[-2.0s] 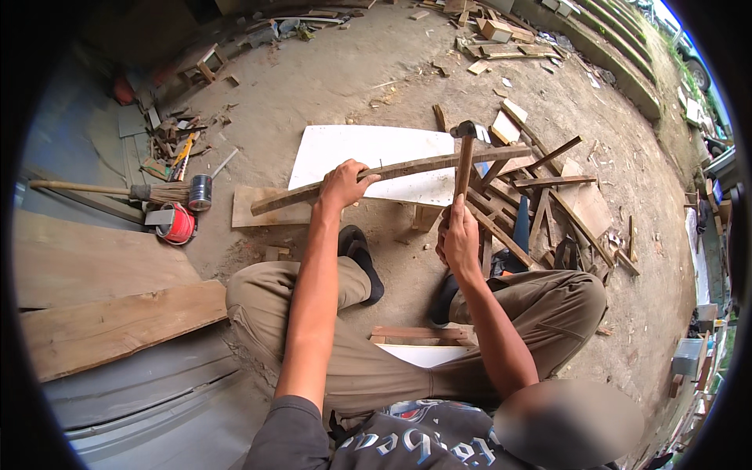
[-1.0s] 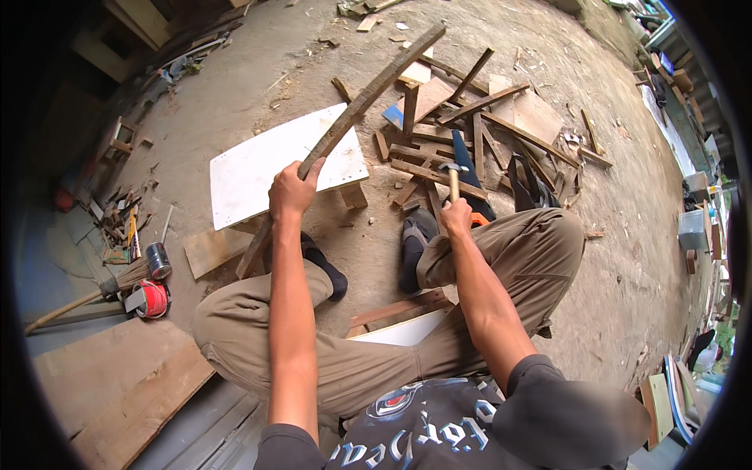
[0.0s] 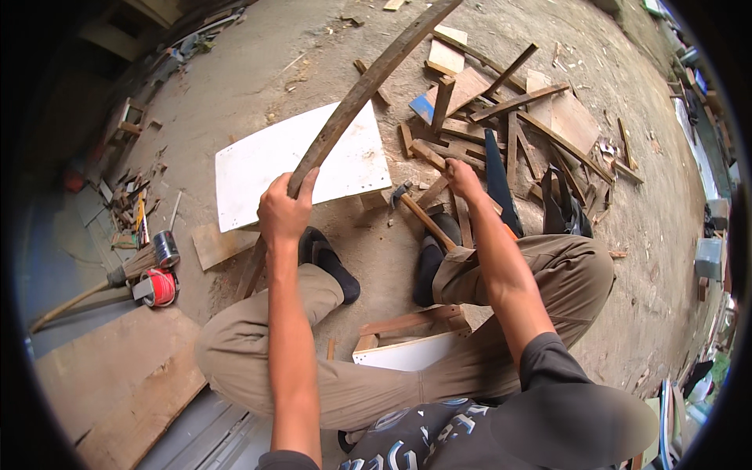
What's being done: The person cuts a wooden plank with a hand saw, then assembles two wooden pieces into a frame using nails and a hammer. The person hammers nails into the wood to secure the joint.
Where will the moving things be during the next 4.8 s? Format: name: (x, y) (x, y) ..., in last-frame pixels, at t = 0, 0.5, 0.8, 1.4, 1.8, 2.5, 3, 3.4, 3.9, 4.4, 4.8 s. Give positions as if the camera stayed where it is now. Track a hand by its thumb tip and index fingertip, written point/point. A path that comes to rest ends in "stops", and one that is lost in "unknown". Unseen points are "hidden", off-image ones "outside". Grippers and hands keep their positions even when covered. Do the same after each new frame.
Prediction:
long wooden slat: (322, 145) (229, 66) (190, 91) (203, 123) (207, 109) (202, 96) (208, 93) (215, 88) (244, 67) (245, 66) (254, 66)
short wooden batten: (455, 174) (433, 118) (285, 156) (256, 168) (248, 164) (249, 151) (252, 150) (253, 145) (275, 135) (272, 168) (271, 170)
left hand: (318, 171)/(299, 188) (234, 90)/(210, 87) (195, 116)/(172, 97) (217, 145)/(196, 128) (216, 139)/(200, 122) (212, 124)/(208, 106) (214, 123)/(206, 104) (218, 118)/(207, 100) (246, 101)/(230, 76) (253, 104)/(231, 77) (261, 102)/(242, 80)
right hand: (444, 175)/(446, 164) (433, 95)/(422, 82) (300, 132)/(302, 125) (273, 146)/(273, 125) (264, 143)/(263, 119) (256, 141)/(261, 115) (256, 137)/(261, 112) (259, 136)/(265, 111) (277, 122)/(283, 99) (434, 206)/(452, 196) (429, 223)/(440, 220)

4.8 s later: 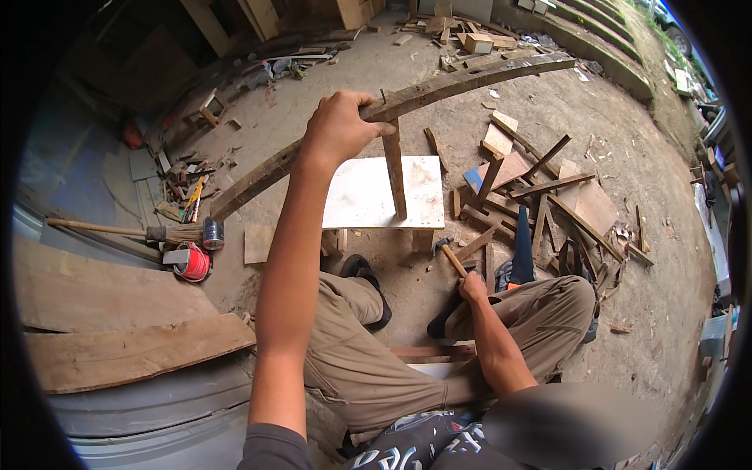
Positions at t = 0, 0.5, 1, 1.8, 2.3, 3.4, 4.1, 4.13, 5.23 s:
long wooden slat: (389, 107) (377, 110) (382, 110) (381, 116) (383, 115) (386, 117) (376, 134) (376, 133) (391, 129)
claw hammer with wooden handle: (455, 261) (484, 207) (473, 96) (438, 85) (434, 96) (401, 40) (335, 107) (334, 106) (340, 106)
short wooden batten: (395, 170) (387, 173) (390, 175) (387, 179) (388, 179) (391, 180) (385, 189) (384, 189) (390, 192)
left hand: (388, 131)/(376, 113) (375, 133)/(358, 106) (381, 138)/(365, 110) (382, 141)/(368, 112) (383, 137)/(367, 112) (381, 143)/(370, 121) (372, 153)/(358, 127) (373, 153)/(359, 127) (400, 142)/(401, 141)
right hand: (458, 279)/(468, 278) (478, 227)/(473, 243) (512, 168)/(515, 180) (502, 137)/(518, 142) (490, 152)/(508, 157) (441, 99)/(460, 100) (400, 139)/(416, 112) (400, 139)/(416, 111) (414, 140)/(421, 104)

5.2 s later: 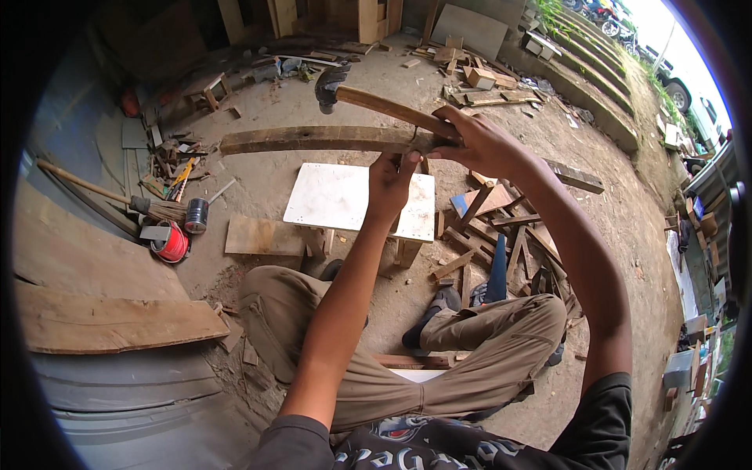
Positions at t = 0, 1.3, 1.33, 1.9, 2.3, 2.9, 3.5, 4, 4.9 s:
claw hammer with wooden handle: (390, 109) (401, 98) (400, 98) (400, 102) (402, 103) (392, 102) (482, 92) (488, 102) (497, 104)
short wooden batten: (399, 197) (402, 196) (402, 197) (399, 198) (401, 199) (399, 194) (409, 184) stops
left hand: (417, 154)/(416, 154) (419, 159)/(424, 152) (419, 159)/(424, 152) (419, 157)/(425, 151) (421, 156)/(426, 151) (392, 124)/(408, 140) (396, 125)/(413, 144) (390, 124)/(409, 139) (397, 127)/(408, 141)
right hand: (432, 154)/(442, 125) (441, 151)/(459, 136) (441, 151)/(459, 136) (442, 152)/(458, 137) (440, 152)/(451, 134) (433, 149)/(448, 133) (507, 138)/(522, 153) (521, 164)/(534, 179) (520, 174)/(529, 180)

